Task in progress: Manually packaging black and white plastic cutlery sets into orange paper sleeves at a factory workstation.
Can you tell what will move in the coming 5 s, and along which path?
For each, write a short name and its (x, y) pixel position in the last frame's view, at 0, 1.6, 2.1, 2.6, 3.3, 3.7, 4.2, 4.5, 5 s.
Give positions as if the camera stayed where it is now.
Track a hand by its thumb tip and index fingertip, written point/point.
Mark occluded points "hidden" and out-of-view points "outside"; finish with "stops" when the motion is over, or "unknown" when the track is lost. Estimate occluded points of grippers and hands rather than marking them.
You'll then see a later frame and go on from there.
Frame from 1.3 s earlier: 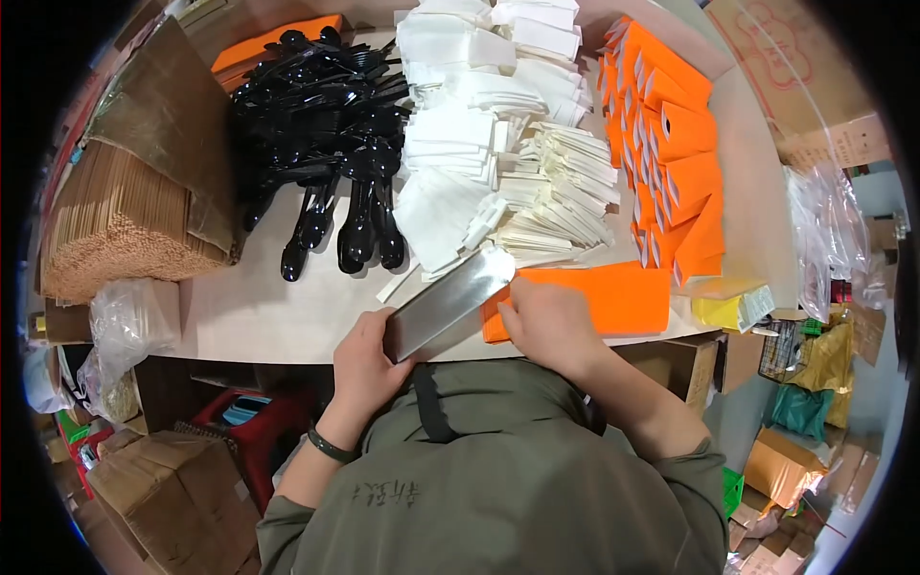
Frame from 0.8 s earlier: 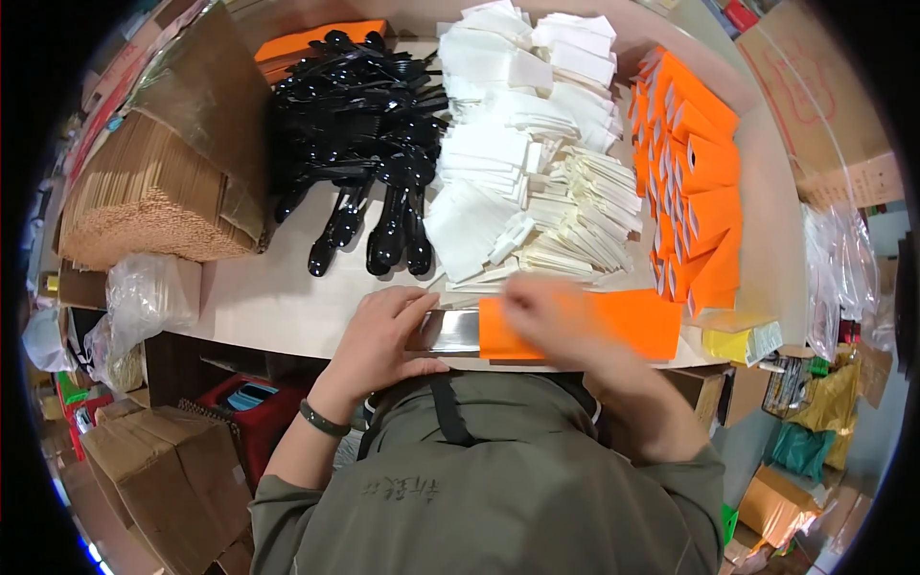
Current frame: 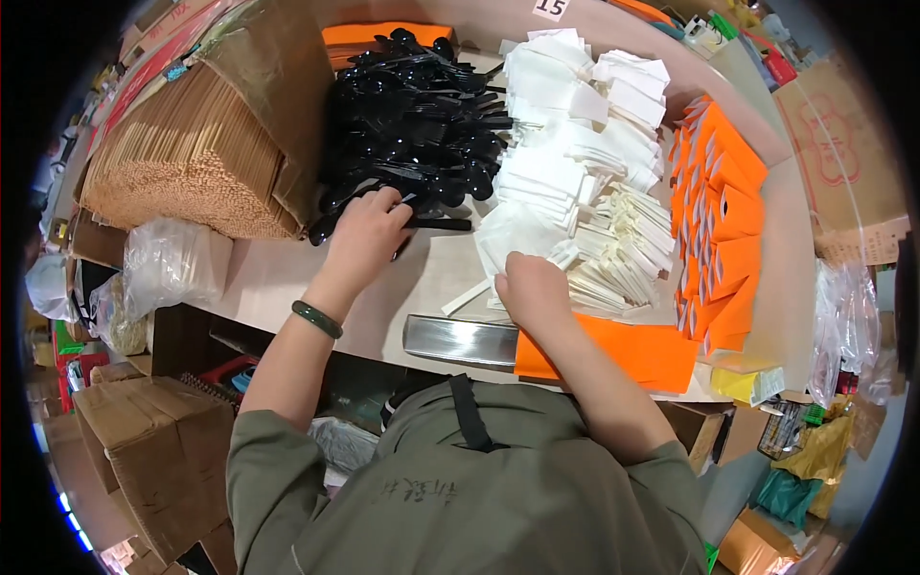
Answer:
metal loading scoop: (469, 342) (469, 342) (469, 342) (469, 342) (469, 342) (469, 342) (458, 345) (476, 279) (479, 314)
orange paper sleeve: (611, 355) (611, 355) (619, 351) (617, 345) (603, 350) (599, 350) (618, 347) (736, 290) (735, 299)
black plastic spoon: (391, 230) (445, 326) (455, 338) (455, 338) (455, 338) hidden hidden hidden hidden
white folded napkin: (506, 247) (472, 325) (478, 324) (478, 324) (478, 324) hidden hidden hidden hidden
left hand: (407, 233)/(406, 218) (415, 323)/(418, 309) (189, 127)/(186, 127) (156, 98)/(150, 89) (396, 327)/(387, 315) (488, 350)/(486, 320) (443, 356)/(462, 303) (438, 351)/(431, 329) (435, 362)/(429, 330)
right hand: (500, 277)/(513, 279) (497, 367)/(482, 347) (499, 367)/(489, 345) (514, 362)/(500, 344) (500, 370)/(485, 342) (502, 370)/(504, 340) (490, 366)/(488, 349) (647, 311)/(654, 291) (537, 345)/(551, 348)

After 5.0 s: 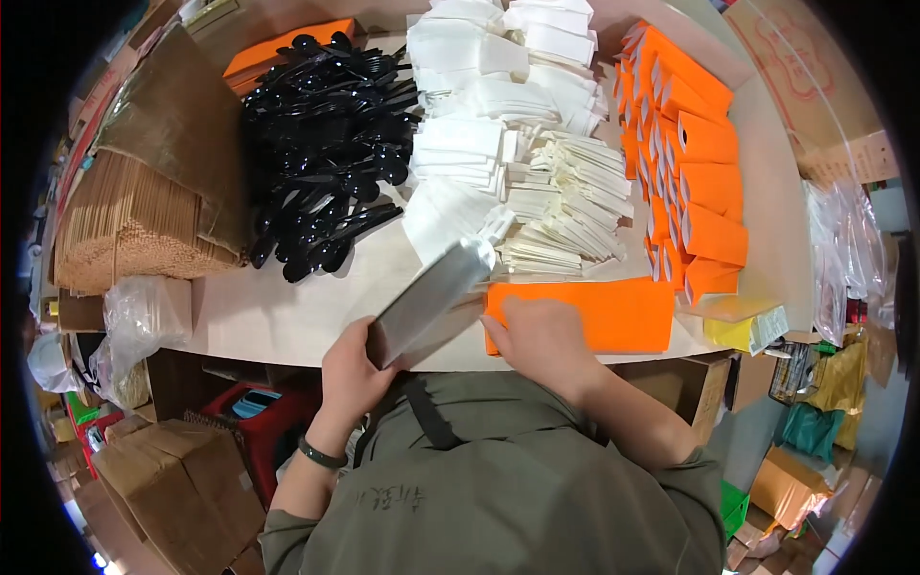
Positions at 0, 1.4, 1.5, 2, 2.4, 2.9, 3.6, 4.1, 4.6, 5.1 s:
metal loading scoop: (431, 302) (423, 331) (423, 331) (423, 331) (423, 331) (423, 331) (423, 331) (423, 331) (420, 338) (508, 313)
orange paper sleeve: (589, 316) (569, 319) (569, 319) (569, 319) (574, 322) (580, 315) (572, 309) (563, 319) (576, 323) (713, 276)
black plastic spoon: hidden hidden hidden (354, 229) (344, 237) (389, 333) (389, 333) (415, 336) hidden hidden
white folded napkin: hidden (450, 215) (440, 244) (406, 322) (423, 321) (423, 321) (423, 321) hidden hidden hidden
pair of wooden chopsticks: hidden hidden hidden hidden hidden hidden (274, 290) (406, 314) hidden hidden
left hand: (395, 359)/(381, 328) (348, 229)/(340, 222) (340, 230)/(330, 223) (347, 237)/(341, 228) (337, 256)/(329, 252) (149, 186)/(143, 186) (246, 336)/(251, 337) (391, 321)/(371, 312) (429, 350)/(412, 303) (472, 392)/(477, 348)
right hand: (493, 325)/(511, 325) (452, 252)/(461, 252) (448, 259)/(454, 256) (429, 331)/(435, 323) (483, 332)/(481, 314) (472, 350)/(454, 335) (473, 354)/(445, 335) (460, 361)/(456, 329) (461, 355)/(455, 333) (562, 339)/(561, 306)

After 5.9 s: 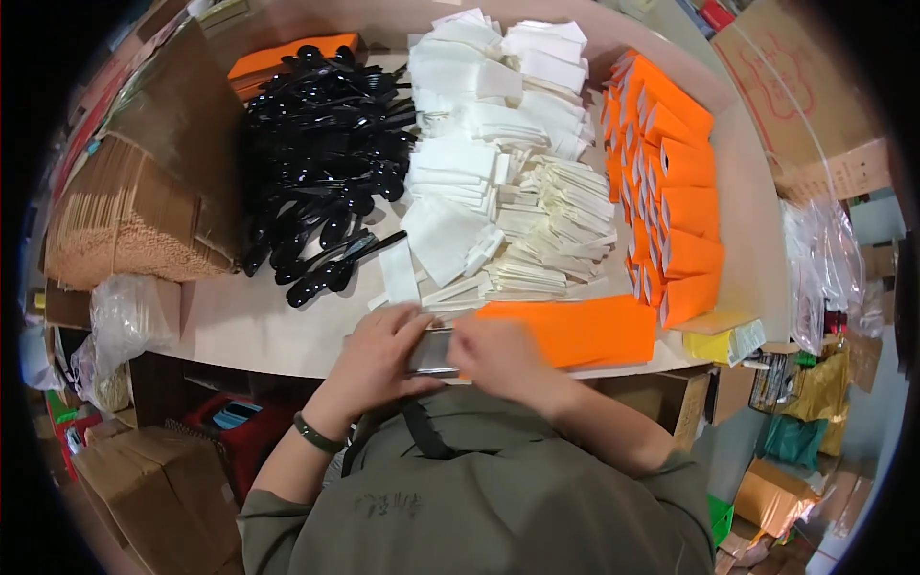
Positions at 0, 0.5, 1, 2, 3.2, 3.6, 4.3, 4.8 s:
metal loading scoop: (434, 351) (414, 339) (414, 339) (414, 339) (414, 339) (414, 339) (414, 339) (404, 346)
orange paper sleeve: (566, 333) (548, 338) (548, 338) (531, 338) (574, 337) (565, 325) (549, 333) (578, 330)
black plastic spoon: hidden (362, 253) (374, 240) (379, 292) (388, 339) (388, 339) (400, 328) hidden
white folded napkin: hidden hidden (427, 257) (416, 330) (418, 325) (418, 325) hidden hidden
pair of wooden chopsticks: hidden hidden hidden hidden hidden (109, 251) (399, 316) hidden
left hand: (422, 375)/(423, 319) (332, 284)/(325, 262) (347, 262)/(346, 244) (358, 318)/(350, 310) (145, 190)/(144, 186) (148, 330)/(149, 317) (383, 328)/(363, 309) (398, 363)/(402, 322)
right hand: (469, 334)/(476, 330) (570, 248)/(571, 249) (439, 272)/(440, 270) (440, 361)/(437, 355) (446, 371)/(432, 346) (462, 368)/(441, 344) (455, 368)/(455, 333) (456, 356)/(456, 345)

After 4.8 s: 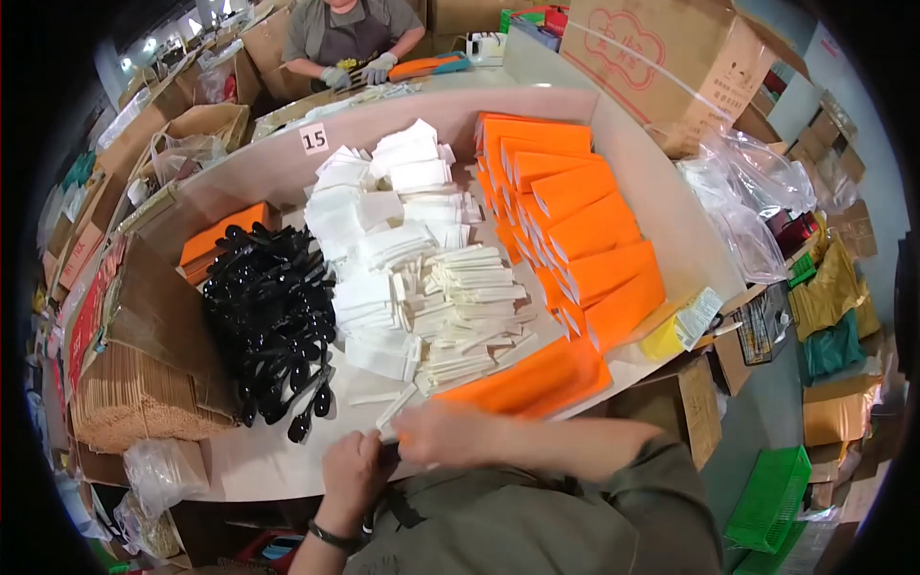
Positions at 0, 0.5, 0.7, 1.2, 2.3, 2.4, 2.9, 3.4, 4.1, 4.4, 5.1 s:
metal loading scoop: (388, 450) (515, 439) (422, 384) (402, 440) (372, 450) (372, 450) (372, 450) (372, 450) (372, 450) (372, 450) (395, 443)
orange paper sleeve: (510, 391) (615, 307) (615, 307) (615, 307) hidden hidden hidden hidden hidden hidden hidden
orange paper sleeve: hidden (526, 380) (518, 388) (518, 384) (470, 406) (470, 406) (475, 405) (499, 396) (498, 397) (491, 392) (504, 399)
black plastic spoon: (306, 417) (306, 417) (306, 417) (306, 417) (291, 410) (300, 412) (320, 435) (345, 462) (345, 462) (345, 462) hidden
white folded napkin: hidden hidden hidden hidden (346, 392) (348, 446) (350, 464) (362, 450) (362, 450) (362, 450) hidden
pair of wooden chopsticks: hidden hidden hidden hidden hidden hidden hidden hidden (135, 400) (355, 451) hidden
left hand: (386, 465)/(373, 432) (459, 489)/(461, 458) (417, 448)/(409, 435) (372, 482)/(358, 447) (302, 419)/(295, 415) (311, 423)/(303, 417) (356, 463)/(351, 455) (146, 356)/(143, 363) (164, 460)/(165, 452) (305, 473)/(307, 467) (409, 445)/(379, 413)
right hand: (421, 446)/(418, 437) (464, 448)/(456, 419) (447, 431)/(471, 418) (436, 420)/(449, 417) (389, 395)/(392, 391) (395, 435)/(396, 429) (406, 446)/(393, 437) (422, 454)/(400, 442) (440, 455)/(413, 441) (437, 449)/(409, 439) (437, 447)/(416, 431)

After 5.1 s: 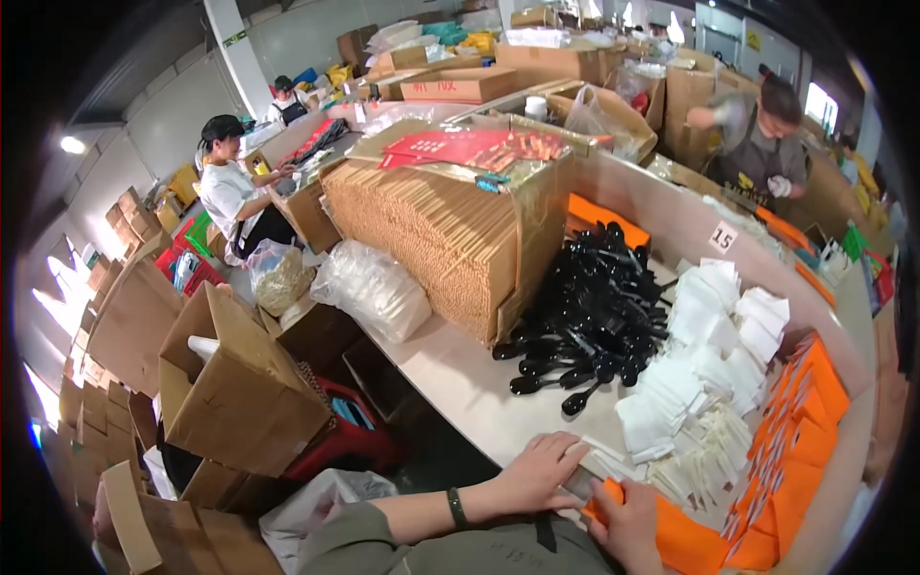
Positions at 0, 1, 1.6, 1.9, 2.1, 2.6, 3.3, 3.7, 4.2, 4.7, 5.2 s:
orange paper sleeve: (673, 532) (760, 541) hidden hidden hidden hidden hidden hidden hidden hidden hidden
orange paper sleeve: hidden (691, 525) (666, 520) (666, 520) (666, 520) (666, 520) (666, 530) (672, 528) (669, 531) (658, 531) (683, 526)
black plastic spoon: hidden (537, 378) (540, 380) (565, 394) (553, 394) (553, 432) (564, 477) (564, 477) (564, 477) (570, 464) hidden
white folded napkin: hidden hidden hidden (633, 413) (629, 415) (556, 464) (581, 478) (581, 478) (581, 478) hidden hidden
pair of wooden chopsticks: hidden hidden hidden hidden hidden hidden hidden hidden (528, 433) (579, 458) hidden
left hand: (581, 494)/(593, 457) (539, 490)/(556, 460) (528, 397)/(533, 379) (546, 402)/(545, 390) (538, 401)/(537, 391) (534, 436)/(535, 428) (480, 220)/(432, 196) (487, 216)/(480, 207) (474, 407)/(479, 407) (568, 462)/(563, 435) (562, 489)/(587, 461)
right hand: (592, 514)/(600, 493) (621, 501)/(627, 512) (714, 492)/(718, 493) (641, 441)/(642, 442) (635, 439)/(637, 442) (572, 479)/(577, 475) (584, 505)/(588, 494) (587, 515)/(593, 502) (591, 526)/(591, 507) (581, 516)/(601, 489) (620, 508)/(631, 493)

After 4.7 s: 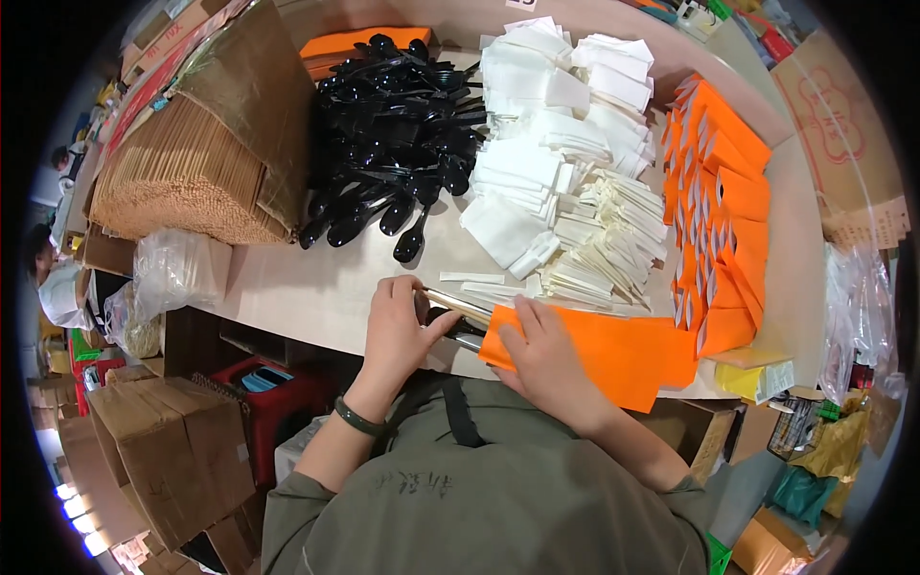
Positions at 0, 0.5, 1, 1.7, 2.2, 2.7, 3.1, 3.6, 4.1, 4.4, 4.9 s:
metal loading scoop: (463, 328) (486, 340) (569, 373) (474, 342) (447, 336) stops
orange paper sleeve: (598, 352) (627, 336) (729, 333) (729, 333) (729, 333) hidden hidden hidden hidden hidden hidden
orange paper sleeve: hidden hidden (628, 341) (617, 344) (590, 346) (590, 346) (590, 346) (590, 346) (602, 346) (603, 349) (611, 348)
black plastic spoon: (413, 239) (413, 239) (413, 239) (413, 239) (413, 239) (402, 236) (420, 283) (398, 298) (419, 314) (431, 324) (431, 324)
white folded napkin: hidden hidden hidden hidden (501, 229) (465, 259) (438, 334) (447, 339) (456, 321) stops
left hand: (449, 316)/(425, 289) (458, 350)/(464, 308) (499, 410)/(513, 379) (446, 365)/(457, 314) (388, 273)/(383, 256) (391, 255)/(391, 243) (400, 302)/(403, 292) (386, 311)/(386, 309) (432, 319)/(433, 307) (211, 149)/(203, 155) (152, 169)/(150, 162)
right hand: (499, 368)/(502, 331) (537, 343)/(539, 322) (538, 368)/(557, 340) (516, 314)/(525, 312) (581, 255)/(585, 253) (495, 280)/(497, 277) (464, 334)/(470, 328) (476, 311)/(483, 307) (493, 362)/(475, 339) (484, 358)/(465, 335) (501, 361)/(483, 338)

